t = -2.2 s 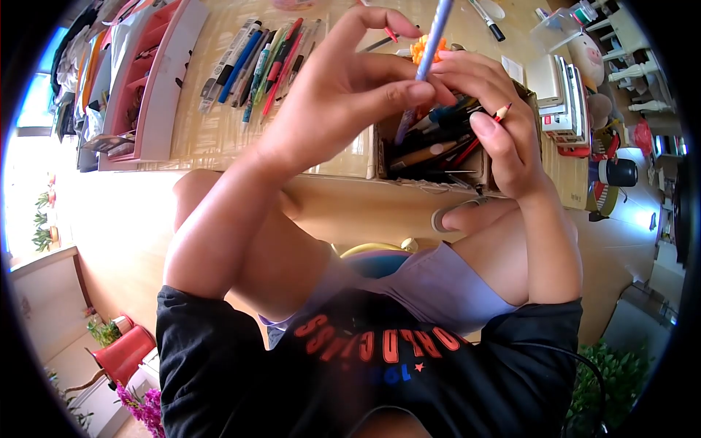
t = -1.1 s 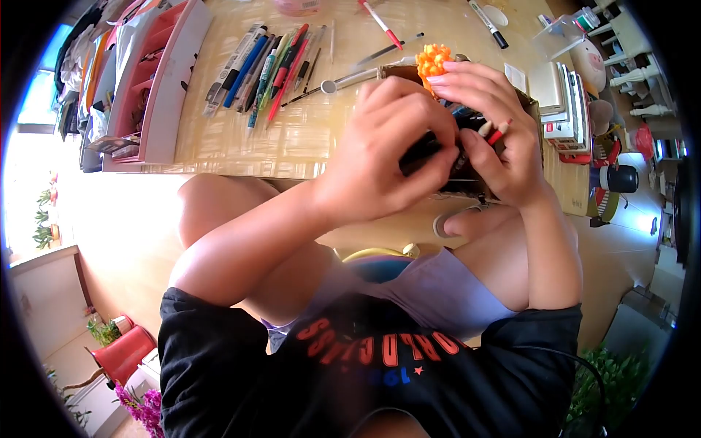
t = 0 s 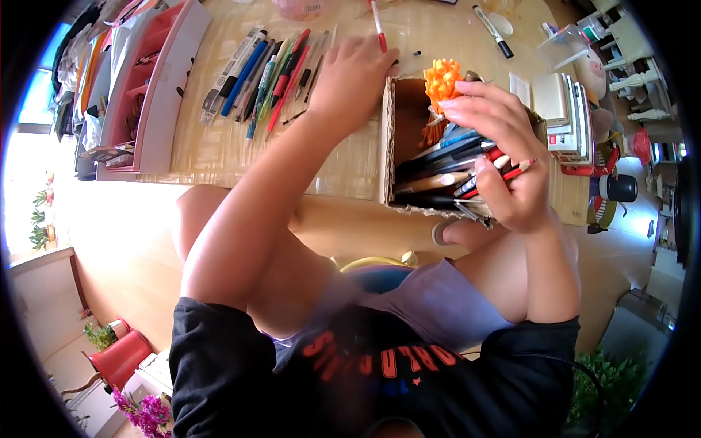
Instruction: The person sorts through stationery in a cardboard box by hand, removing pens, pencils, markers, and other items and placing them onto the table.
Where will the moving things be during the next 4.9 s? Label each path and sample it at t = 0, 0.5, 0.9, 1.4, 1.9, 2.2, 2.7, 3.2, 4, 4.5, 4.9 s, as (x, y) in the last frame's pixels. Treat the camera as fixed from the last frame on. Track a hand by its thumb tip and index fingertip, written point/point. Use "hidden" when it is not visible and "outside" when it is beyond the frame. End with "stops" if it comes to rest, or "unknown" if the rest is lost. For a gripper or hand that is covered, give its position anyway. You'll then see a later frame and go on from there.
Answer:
red and white pen: (377, 24) (405, 34) (402, 58) (496, 208) (491, 186) (498, 193) hidden hidden hidden hidden hidden
white plastic tool with round head: (372, 89) (372, 89) (372, 89) (372, 89) (372, 89) (372, 89) (376, 80) (378, 74) (355, 31) (377, 69) (396, 69)
bunch of pens with orange flower pen: (462, 148) (459, 144) (465, 150) (474, 153) (473, 141) (479, 146) (464, 154) stops
left hand: (367, 77)/(393, 54) (387, 38)/(372, 31) (353, 63)/(348, 45) (443, 170)/(433, 125) (459, 187)/(474, 159) (454, 174)/(478, 150) (389, 64)/(388, 51) (367, 80)/(366, 75) (354, 32)/(362, 31) (385, 66)/(385, 84) (404, 76)/(388, 77)
right hand: (489, 160)/(454, 117) (490, 166)/(457, 120) (492, 162)/(455, 116) (482, 152)/(453, 115) (485, 155)/(455, 117) (490, 186)/(461, 127) (494, 171)/(457, 126) (486, 170)/(452, 127) (483, 164)/(458, 131) unknown

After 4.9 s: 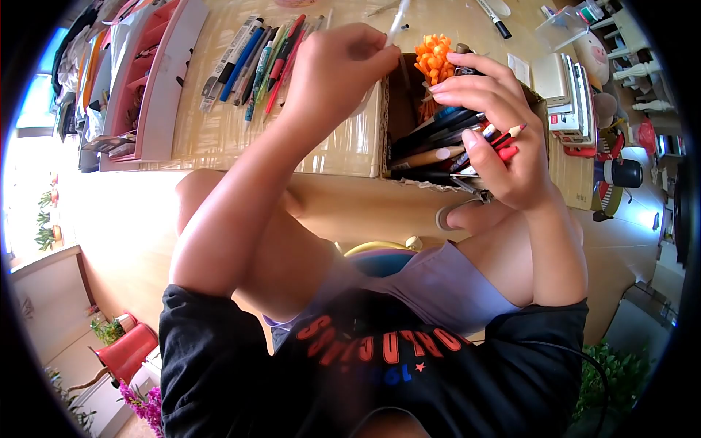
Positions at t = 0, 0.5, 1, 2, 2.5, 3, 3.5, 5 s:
white plastic tool with round head: (388, 46) (402, 39) (434, 70) (391, 43) (418, 52) (459, 110) (466, 123) (483, 131)
bunch of pens with orange flower pen: (455, 124) (456, 123) (458, 129) (454, 127) (453, 127) (472, 134) (481, 136) (456, 120)
left hand: (396, 53)/(381, 55) (407, 48)/(395, 46) (434, 96)/(425, 80) (384, 30)/(354, 6) (410, 67)/(422, 51) (436, 144)/(453, 125) (449, 153)/(466, 131) (370, 40)/(373, 30)
right hand: (475, 132)/(446, 101) (476, 130)/(446, 98) (468, 139)/(441, 112) (470, 124)/(452, 106) (462, 125)/(451, 105) (484, 131)/(455, 104) (500, 127)/(455, 103) (471, 126)/(464, 122)

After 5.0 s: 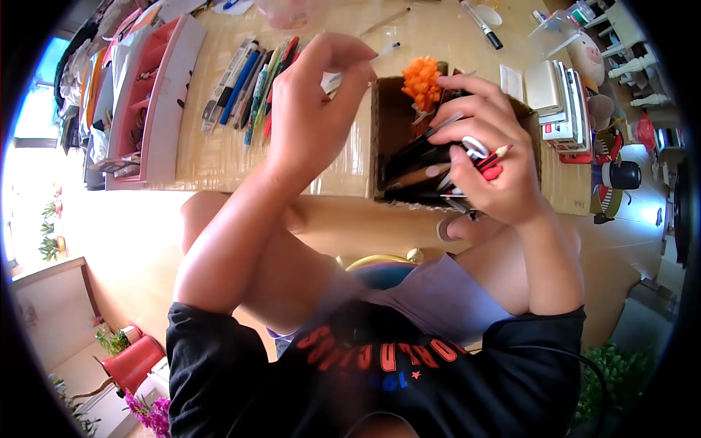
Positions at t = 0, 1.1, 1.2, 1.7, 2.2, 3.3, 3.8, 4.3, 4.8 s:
white plastic tool with round head: (468, 154) (465, 153) (465, 149) (475, 146) (474, 148) (488, 189) (490, 193) (489, 190) (485, 198)
white marker with black cap: (482, 24) (505, 4) (498, 13) (422, 107) (426, 116) (453, 136) hidden hidden hidden
bunch of pens with orange flower pen: (444, 142) (458, 144) (453, 146) (444, 148) (438, 149) (462, 162) (458, 167) stops
left hand: (358, 66)/(361, 56) outside outside (427, 116)/(426, 55) (426, 132)/(425, 96) (442, 151)/(437, 129) (428, 203)/(421, 161) (422, 193)/(424, 156) (427, 200)/(432, 155)
right hand: (459, 148)/(450, 145) (465, 158)/(457, 148) (463, 154)/(456, 144) (459, 148)/(452, 142) (452, 143)/(448, 140) (454, 184)/(455, 112) (439, 204)/(443, 137) (451, 188)/(448, 147) (446, 213)/(445, 143)

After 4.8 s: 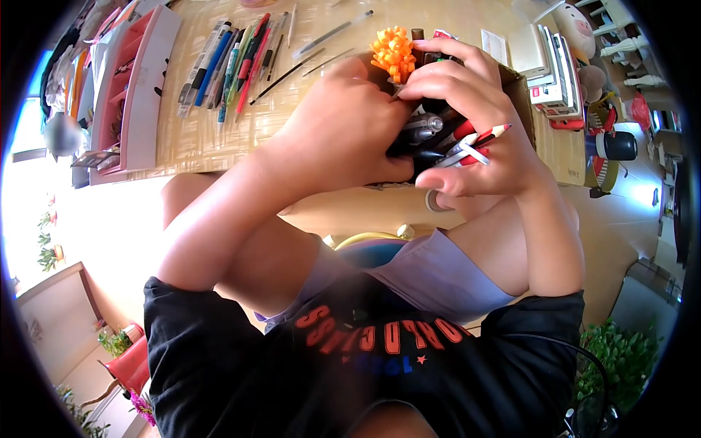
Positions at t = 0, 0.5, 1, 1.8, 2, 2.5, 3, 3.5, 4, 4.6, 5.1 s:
clear gel pen with black core: (332, 33) (332, 33) (332, 33) (332, 33) (332, 33) (338, 29) (344, 25) (340, 46) (351, 53) (373, 68) (404, 92)
thin black paintbrush: (286, 76) (286, 76) (286, 76) (286, 76) (286, 76) hidden hidden hidden hidden (324, 13) (466, 123)
thin wooden brush: hidden hidden hidden hidden hidden hidden (338, 6) (351, 59) stops
bunch of pens with orange flower pen: (432, 120) (437, 121) (435, 122) (434, 122) (433, 122) (420, 117) (422, 119) (419, 119) (416, 118) (421, 118) (427, 118)
left hand: (403, 162)/(407, 114) (379, 145)/(397, 111) (374, 151)/(385, 115) (390, 136)/(386, 131) (394, 146)/(395, 132) (342, 14)/outside (331, 23)/(319, 26) (327, 71)/(323, 48) (328, 65)/(324, 54) outside (378, 121)/(394, 101)
right hand: (421, 171)/(416, 96) (428, 144)/(426, 116) (428, 141)/(426, 118) (417, 155)/(426, 120) (422, 147)/(426, 124) (423, 140)/(423, 125) (426, 140)/(426, 121) (424, 141)/(423, 119) (422, 141)/(422, 118) (422, 142)/(426, 120) (413, 157)/(423, 120)

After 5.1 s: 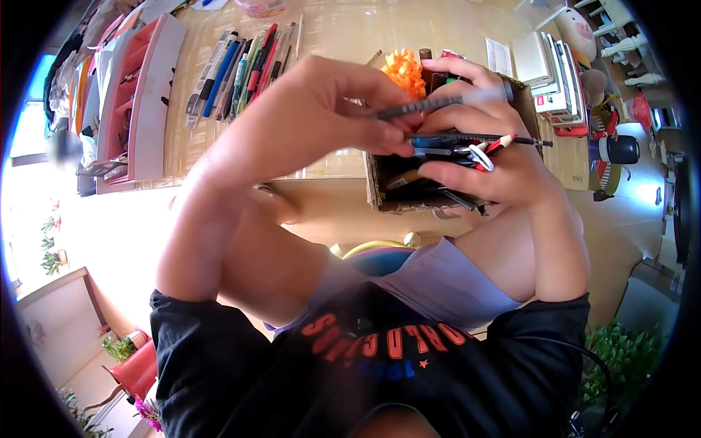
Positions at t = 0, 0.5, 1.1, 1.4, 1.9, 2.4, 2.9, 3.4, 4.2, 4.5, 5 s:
clear gel pen with black core: (416, 107) (410, 139) (400, 83) (355, 86) (381, 82) (422, 150) (399, 151) (423, 159) (443, 200) stops
thin black paintbrush: (476, 138) (439, 153) (443, 149) (443, 150) (442, 150) (459, 148) (439, 97) (453, 134) hidden hidden hidden
thin wooden brush: (371, 60) (371, 60) (371, 60) (371, 60) (371, 60) (371, 60) (371, 60) (371, 60) (371, 60) (371, 60) (343, 93)
left hand: (392, 138)/(406, 117) (360, 170)/(376, 148) (355, 96)/(359, 111) (322, 76)/(337, 62) (399, 80)/(389, 71) (408, 172)/(412, 147) (412, 164)/(396, 150) (413, 184)/(406, 157) (401, 148)/(397, 133) (317, 30)/(300, 41) (341, 98)/(330, 90)
right hand: (425, 171)/(434, 135) (424, 186)/(434, 139) (433, 164)/(439, 138) (431, 163)/(441, 138) (429, 165)/(442, 139) (433, 166)/(432, 134) (438, 158)/(437, 134) (436, 161)/(434, 128) (431, 191)/(432, 137) (440, 161)/(434, 137) (439, 159)/(432, 133)

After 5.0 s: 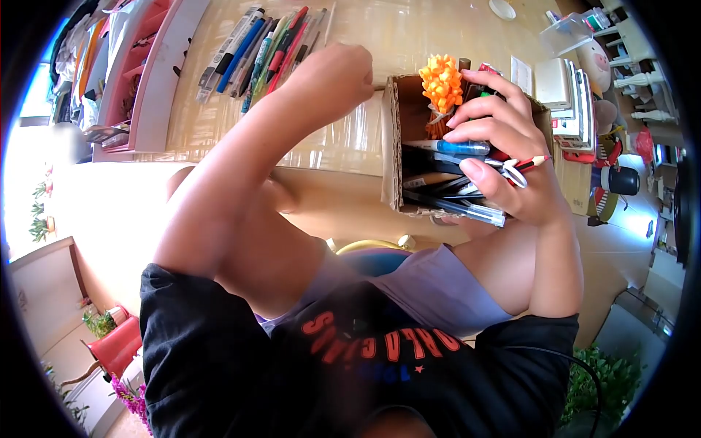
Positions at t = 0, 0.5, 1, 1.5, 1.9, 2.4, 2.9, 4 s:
thin wooden brush: (375, 88) (353, 101) (371, 70) (432, 154) (457, 163) hidden hidden hidden
left hand: (366, 93)/(355, 83) (338, 104)/(337, 90) (317, 74)/(335, 58) (383, 135)/(409, 118) (402, 158)/(435, 149) (405, 126)/(434, 104) (415, 118)/(394, 109) (421, 129)/(388, 121)

